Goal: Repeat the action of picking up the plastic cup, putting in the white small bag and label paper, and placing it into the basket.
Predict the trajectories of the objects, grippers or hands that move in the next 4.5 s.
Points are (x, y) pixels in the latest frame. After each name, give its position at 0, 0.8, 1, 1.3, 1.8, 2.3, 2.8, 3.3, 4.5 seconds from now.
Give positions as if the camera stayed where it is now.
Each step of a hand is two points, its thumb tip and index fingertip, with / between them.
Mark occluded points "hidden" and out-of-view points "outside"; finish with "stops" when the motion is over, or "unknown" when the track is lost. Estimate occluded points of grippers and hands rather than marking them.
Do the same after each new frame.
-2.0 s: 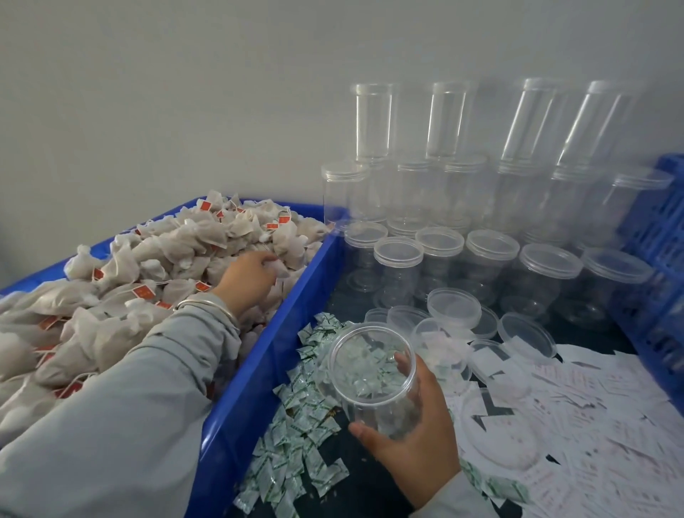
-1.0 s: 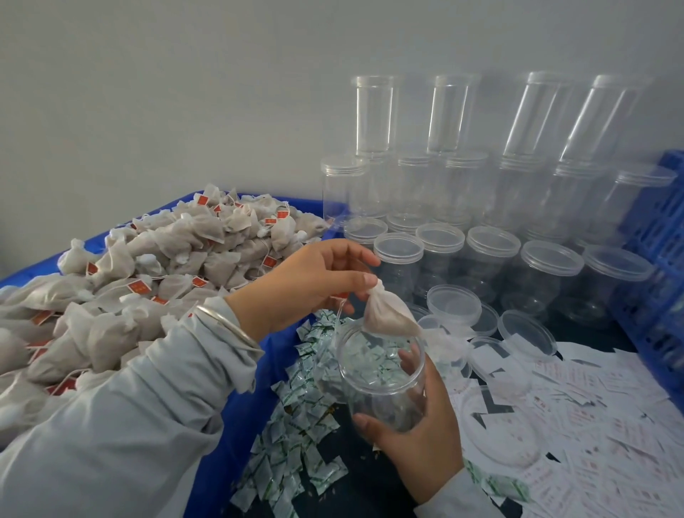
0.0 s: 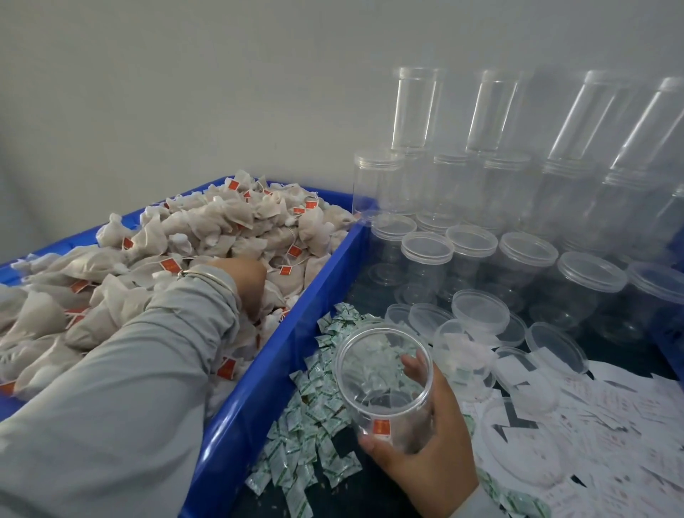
white tea bag with red tag: (398, 427) (393, 437) (394, 437) (388, 441) (397, 437) (397, 438) (396, 436) (397, 438) hidden
white tea bag with red tag: hidden (353, 265) (378, 305) (393, 419) (402, 411) (403, 409) (403, 408) (401, 409) hidden
white tea bag with red tag: hidden hidden hidden hidden hidden hidden (250, 249) (352, 256) (383, 395)
left hand: (257, 314)/(256, 286) (352, 261)/(349, 255) (380, 272)/(372, 274) (363, 240)/(360, 250) (272, 269)/(273, 274) (256, 308)/(260, 307) (259, 271)/(259, 277) (335, 231)/(334, 227) (264, 277)/(270, 279)
right hand: (349, 450)/(406, 343) (352, 452)/(395, 362) (353, 450)/(399, 356) (349, 458)/(394, 366) (352, 446)/(402, 364) (353, 461)/(395, 373) (359, 444)/(400, 371) (358, 459)/(397, 364) (352, 462)/(395, 366)

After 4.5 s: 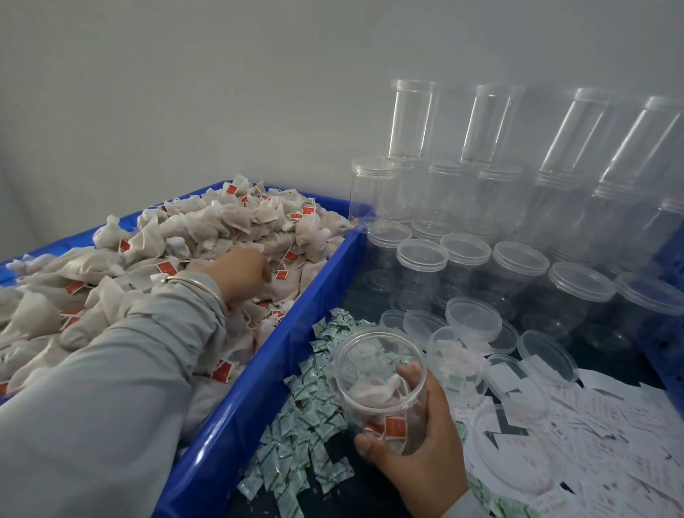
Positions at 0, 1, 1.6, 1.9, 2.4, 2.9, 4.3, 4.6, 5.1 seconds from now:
white tea bag with red tag: (378, 395) (379, 393) (372, 398) (372, 399) (376, 410) hidden hidden hidden hidden
white tea bag with red tag: hidden hidden (332, 253) (367, 286) (386, 392) stops
white tea bag with red tag: hidden hidden hidden hidden hidden hidden hidden (303, 230) (385, 264)
left hand: (262, 279)/(268, 280) (270, 294)/(262, 292) (332, 257)/(334, 248) (371, 282)/(381, 279) (387, 285)/(395, 305) (272, 237)/(279, 248) (271, 244)/(276, 244) (287, 230)/(299, 220) (347, 265)/(377, 256)

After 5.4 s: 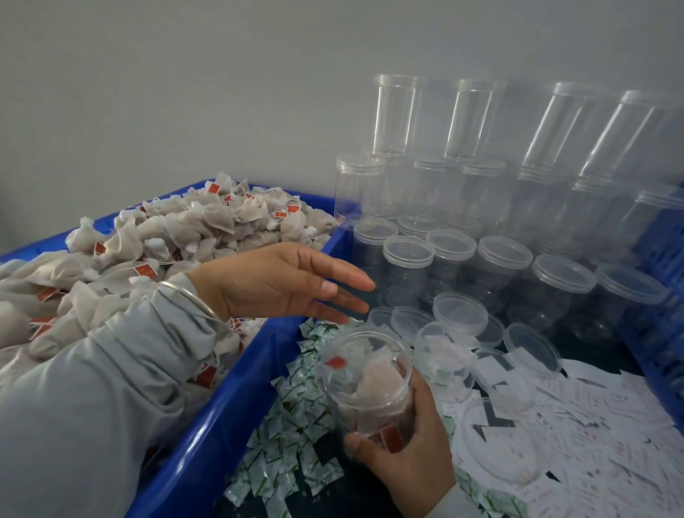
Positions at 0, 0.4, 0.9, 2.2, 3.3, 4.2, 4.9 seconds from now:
clear plastic jar: (368, 390) (390, 386) (375, 328) (371, 336) (415, 354) (461, 404) (628, 402)
white tea bag with red tag: (379, 379) (400, 371) (386, 300) (384, 313) (427, 333) (484, 390) (641, 369)
white label paper: hidden hidden hidden outside outside (596, 417) outside
left hand: (337, 292)/(372, 287) (376, 400)/(413, 331) (396, 329)/(384, 270) (405, 338)/(385, 274) (456, 363)/(424, 288) (499, 446)/(480, 341) outside/(661, 334)
right hand: (338, 454)/(384, 357) (354, 434)/(403, 347) (367, 406)/(436, 348) (455, 349)/(465, 338) outside (612, 424)/(616, 399) (674, 409)/(623, 384)

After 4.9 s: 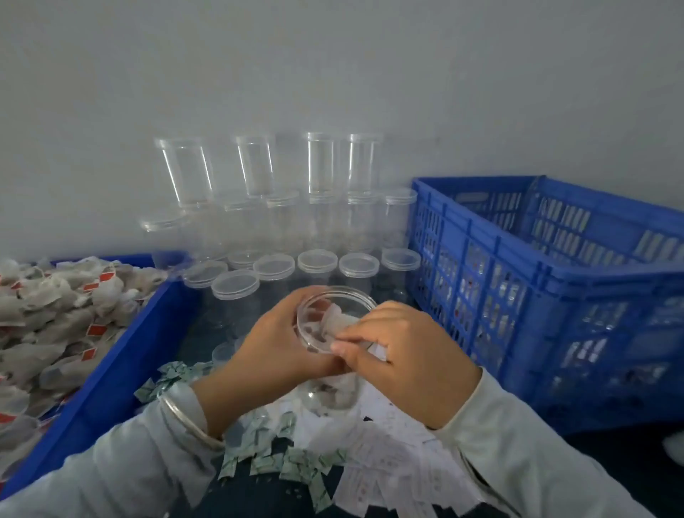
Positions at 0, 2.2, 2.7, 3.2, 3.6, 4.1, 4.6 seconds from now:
clear plastic jar: (242, 310) (242, 310) (242, 310) (242, 310) (234, 312) (179, 317) (216, 347)
clear plastic lid: (235, 284) (235, 284) (235, 284) (235, 284) (230, 289) (161, 300) (171, 342)
right hand: (331, 343)/(329, 337) (494, 249)/(473, 187) (224, 341)/(196, 329) (191, 335)/(175, 289) (220, 310)/(241, 283) (161, 333)/(185, 264) (204, 390)/(212, 304)

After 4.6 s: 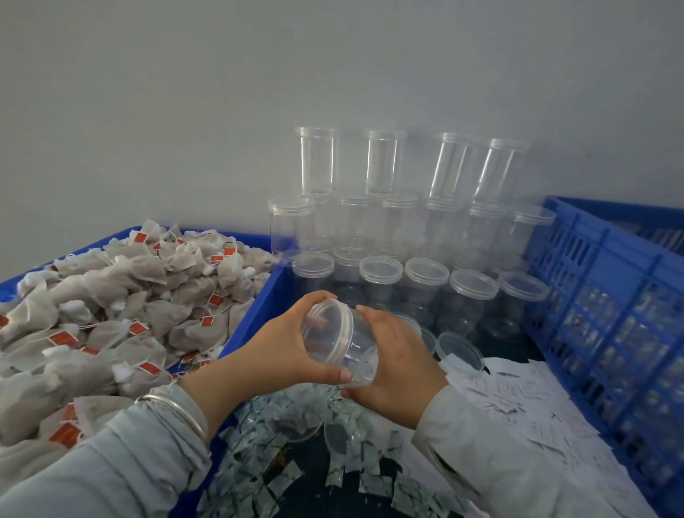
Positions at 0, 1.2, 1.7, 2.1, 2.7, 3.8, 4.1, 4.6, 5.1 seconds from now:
clear plastic jar: (351, 344) (413, 323) (393, 369) (372, 382) (303, 455) stops
clear plastic lid: (327, 332) (298, 330) (350, 346) stops
white tea bag with red tag: hidden hidden hidden hidden hidden (292, 339) (305, 484) (306, 489) (305, 490)
left hand: (355, 379)/(345, 298) (296, 286)/(306, 339) (289, 315)/(293, 314) (167, 266)/(177, 268) (156, 357)/(139, 336) (279, 326)/(285, 326) (281, 341)/(298, 340) (167, 283)/(168, 292) (126, 321)/(122, 316)
right hand: (334, 386)/(351, 298) (397, 357)/(442, 303) (354, 407)/(416, 347) (319, 430)/(387, 350) outside/(309, 418) outside/(294, 421) outside/(300, 424) outside/(299, 434) outside/(302, 424)

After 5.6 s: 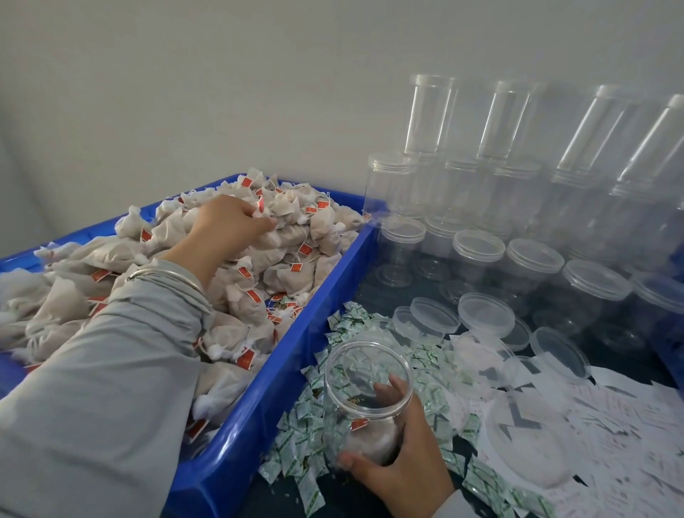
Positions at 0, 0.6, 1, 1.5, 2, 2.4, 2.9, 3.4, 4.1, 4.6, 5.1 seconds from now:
white tea bag with red tag: (265, 230) (367, 308) (362, 392) (345, 401) stops
white tea bag with red tag: hidden hidden hidden hidden hidden (246, 237) (354, 279) (367, 394) (367, 414) stops
left hand: (272, 215)/(250, 233) (377, 296)/(379, 294) (374, 317)/(376, 311) (252, 224)/(250, 238) (239, 270)/(237, 261) (254, 235)/(240, 244) (358, 242)/(357, 250) (375, 311)/(388, 318) (250, 237)/(260, 239) (240, 280)/(234, 266) (266, 235)/(270, 243)

